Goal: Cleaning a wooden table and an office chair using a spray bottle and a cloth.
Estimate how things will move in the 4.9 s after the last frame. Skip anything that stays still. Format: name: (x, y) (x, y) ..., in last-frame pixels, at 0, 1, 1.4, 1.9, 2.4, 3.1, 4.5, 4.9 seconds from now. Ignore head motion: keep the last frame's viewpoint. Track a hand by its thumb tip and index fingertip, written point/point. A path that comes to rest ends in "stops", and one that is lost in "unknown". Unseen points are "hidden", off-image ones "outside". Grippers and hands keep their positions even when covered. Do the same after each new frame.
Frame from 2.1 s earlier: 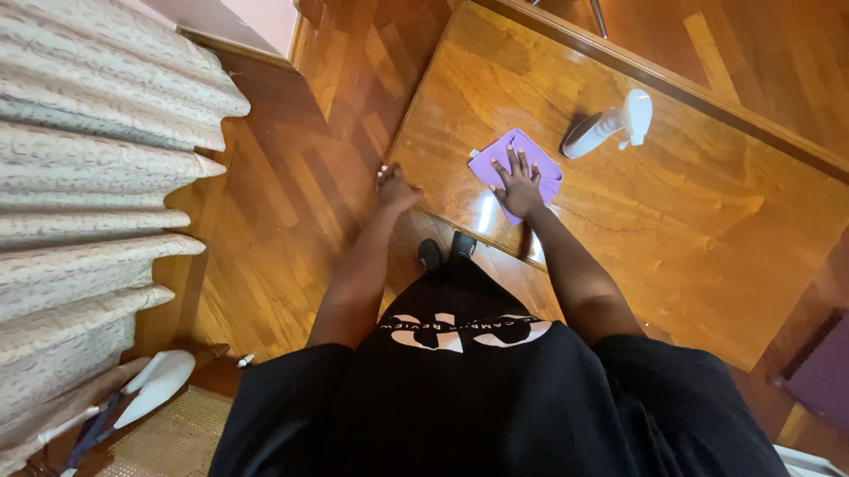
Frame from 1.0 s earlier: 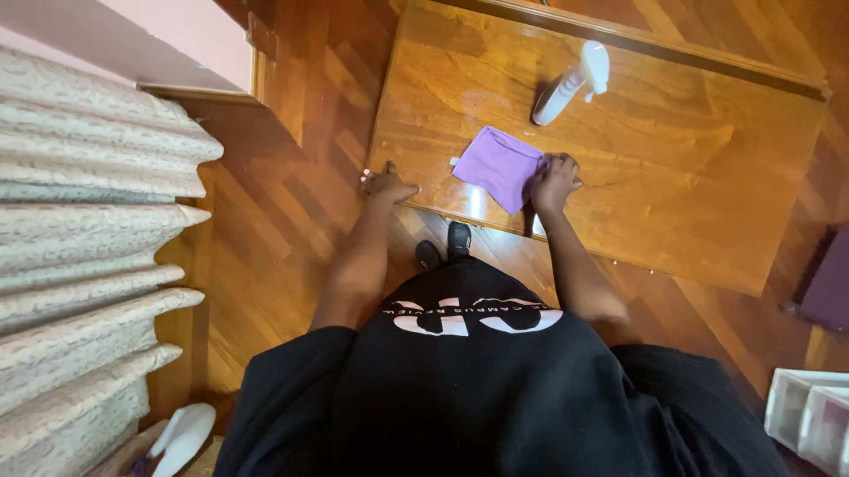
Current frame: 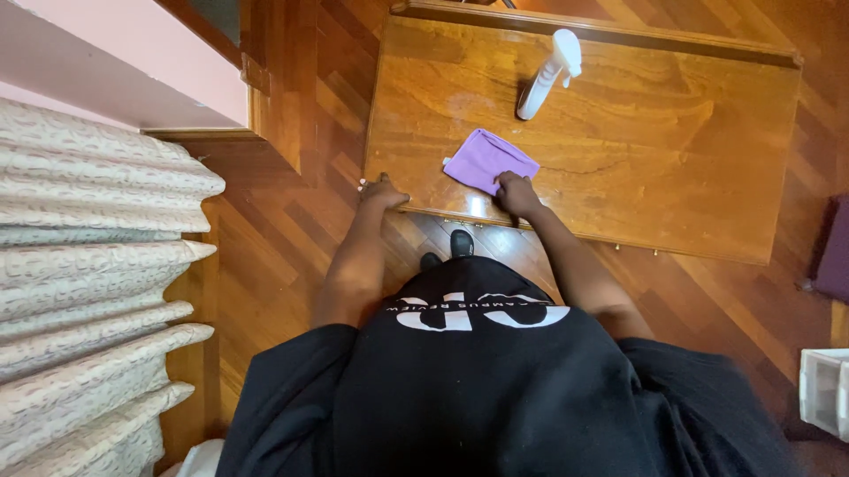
purple cleaning cloth: (490, 160) (507, 147) (482, 150) (509, 154) (480, 166) (487, 167) (495, 175) (495, 170)
left hand: (409, 199)/(382, 171) (415, 189)/(386, 162) (433, 190)/(414, 157) (421, 185)/(410, 159) (422, 189)/(410, 161) stops
right hand: (501, 190)/(496, 183) (510, 186)/(503, 164) (483, 186)/(480, 164) (511, 186)/(504, 174) (486, 189)/(477, 180) (473, 185)/(467, 173) (482, 177)/(484, 163) (468, 205)/(468, 195)

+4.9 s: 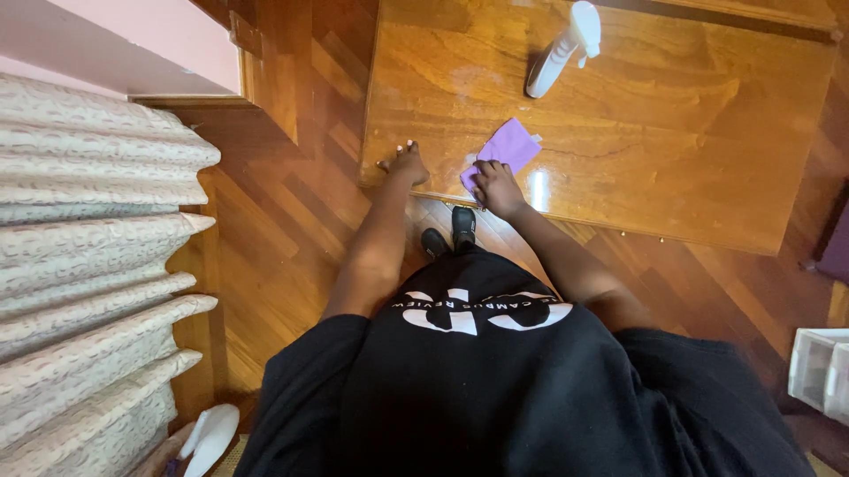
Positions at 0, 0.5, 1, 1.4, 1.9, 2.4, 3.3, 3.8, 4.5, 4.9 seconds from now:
purple cleaning cloth: (503, 154) (506, 152) (510, 149) (516, 147) (527, 143) (519, 145) (517, 145) (512, 148) (513, 149) (506, 153)
right hand: (473, 190)/(473, 179) (478, 174)/(468, 157) (481, 175)/(473, 158) (490, 179)/(480, 158) (485, 167)/(486, 152) (471, 173)/(466, 160) (476, 175)/(471, 156) (474, 174)/(470, 159) (473, 170)/(469, 162) (465, 166)/(465, 158)

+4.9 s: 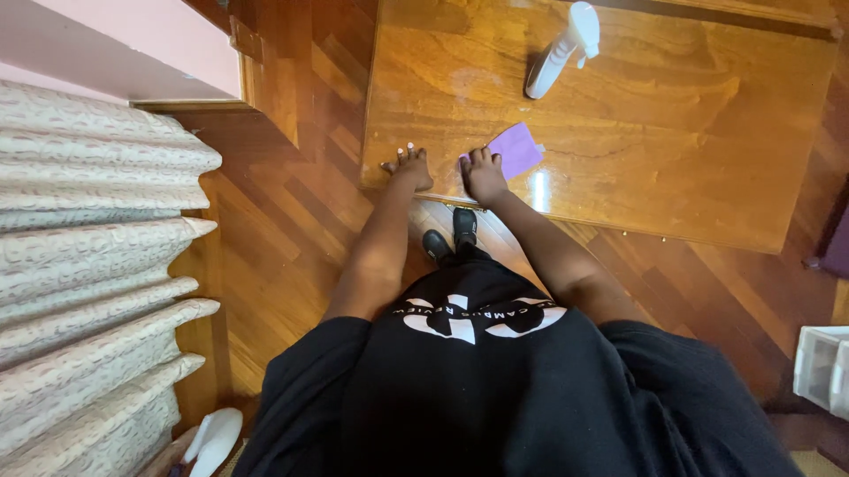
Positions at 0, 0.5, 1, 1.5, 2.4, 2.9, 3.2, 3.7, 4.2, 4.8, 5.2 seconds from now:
purple cleaning cloth: (508, 154) (526, 151) (511, 160) (556, 157) (549, 172) (541, 177) (488, 179) (544, 178) (544, 172) (461, 172) (432, 171)
left hand: (424, 182)/(422, 149) (427, 182)/(420, 146) (430, 181)/(419, 146) (432, 180)/(418, 146) (435, 176)/(418, 148) (433, 175)/(417, 147) (435, 168)/(418, 149) (432, 167)/(416, 147) (423, 163)/(416, 143) (422, 157)/(415, 135) (396, 161)/(393, 144)
right hand: (467, 167)/(466, 158) (484, 166)/(483, 153) (467, 179)/(465, 166) (515, 168)/(520, 144) (513, 172)/(517, 150) (529, 182)/(532, 162) (476, 182)/(485, 156) (527, 199)/(522, 173) (521, 185)/(519, 159) (442, 190)/(424, 168) (407, 192)/(404, 178)

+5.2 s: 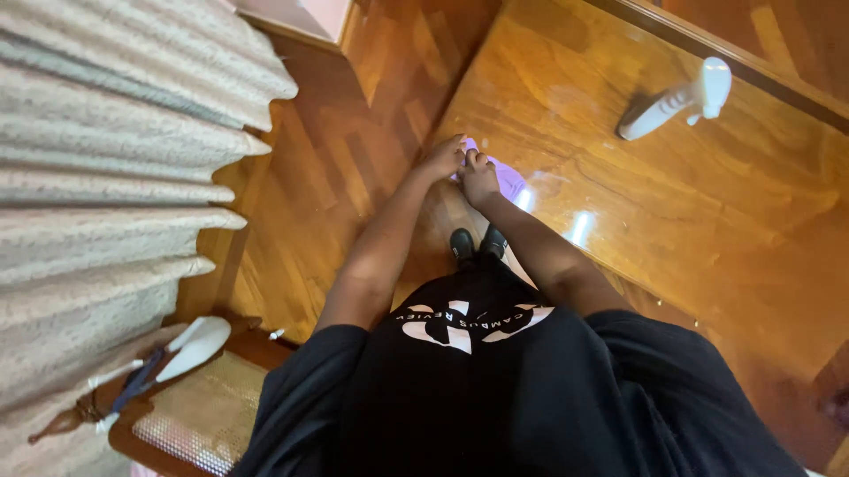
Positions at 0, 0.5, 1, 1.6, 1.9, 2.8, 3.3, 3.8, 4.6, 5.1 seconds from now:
purple cleaning cloth: (491, 171) (471, 156) (527, 195) (600, 203) (512, 158) (495, 159) (552, 187) (574, 192) (583, 192) (647, 238)
left hand: (460, 150)/(463, 132) (447, 153)/(448, 148) (455, 148)/(454, 136) (465, 150)/(465, 130) (451, 148)/(452, 127) (444, 155)/(441, 136) (480, 161)/(480, 143) (497, 177)/(497, 158) (484, 187)/(489, 167) (486, 191)/(488, 164)
right hand: (460, 182)/(462, 168) (447, 169)/(443, 151) (501, 212)/(497, 187) (566, 196)/(589, 171) (487, 175)/(489, 144) (476, 184)/(473, 156) (558, 178)/(558, 162) (545, 193)/(563, 174) (542, 205)/(555, 182) (615, 236)/(631, 223)

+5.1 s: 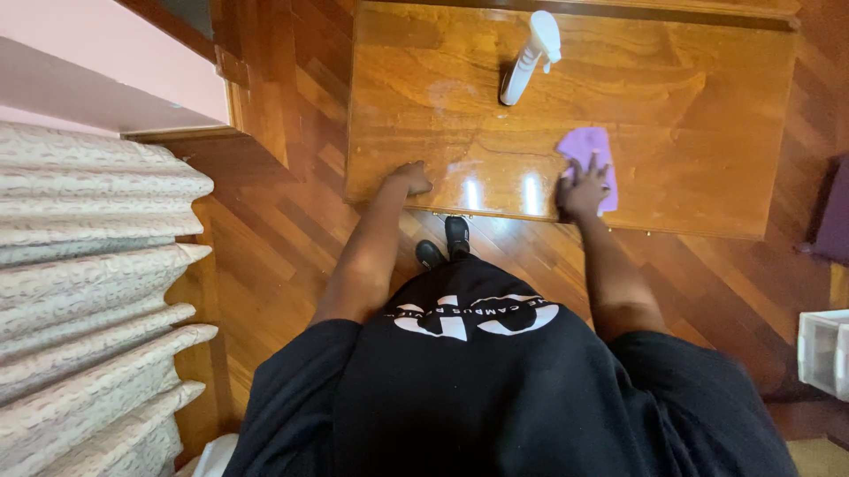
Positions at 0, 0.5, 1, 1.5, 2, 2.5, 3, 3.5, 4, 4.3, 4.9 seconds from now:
purple cleaning cloth: (589, 166) (501, 171) (599, 172) (550, 176) (526, 178) (532, 167) (515, 165) (551, 163) (550, 175) (535, 179) (558, 177)
right hand: (561, 177)/(569, 159) (472, 203)/(479, 177) (567, 176)/(587, 154) (535, 199)/(537, 176) (511, 188)/(508, 174) (566, 162)/(567, 142) (498, 198)/(499, 170) (521, 184)/(534, 159) (528, 198)/(540, 176) (509, 199)/(525, 176) (521, 188)/(541, 166)

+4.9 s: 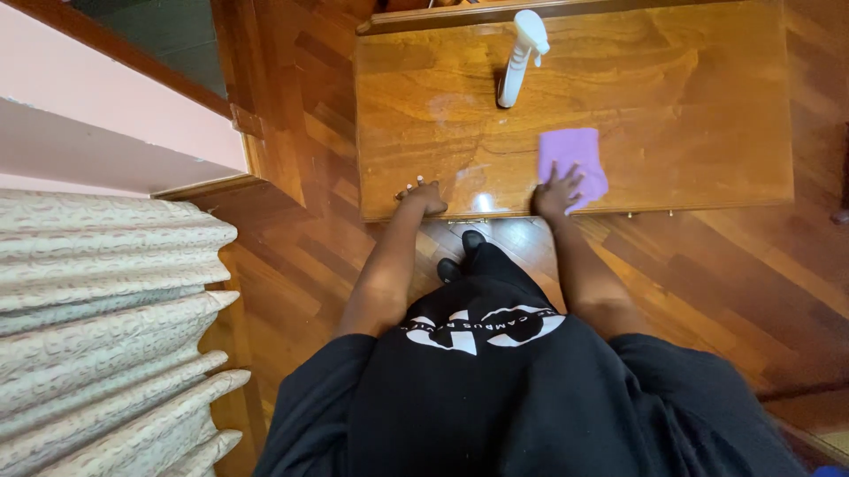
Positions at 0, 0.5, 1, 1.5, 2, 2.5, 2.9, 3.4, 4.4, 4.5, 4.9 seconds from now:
purple cleaning cloth: (572, 167) (618, 166) (547, 164) (612, 166) (611, 168) (584, 171) (595, 165) (722, 133) (765, 104) (757, 109) (683, 135)
left hand: (443, 208)/(435, 181) (444, 206)/(436, 178) (444, 208)/(437, 179) (445, 209)/(437, 178) (450, 209)/(440, 177) (451, 213)/(441, 178) (477, 190)/(462, 167) (569, 169)/(563, 134) (608, 181)/(589, 133) stops
right hand: (537, 183)/(553, 159) (591, 184)/(613, 163) (521, 191)/(536, 161) (583, 183)/(604, 163) (578, 184)/(605, 162) (546, 185)/(574, 163) (574, 190)/(585, 167) (685, 147)/(712, 125) (728, 129)/(751, 101) (717, 137)/(743, 107) (666, 163)/(671, 143)

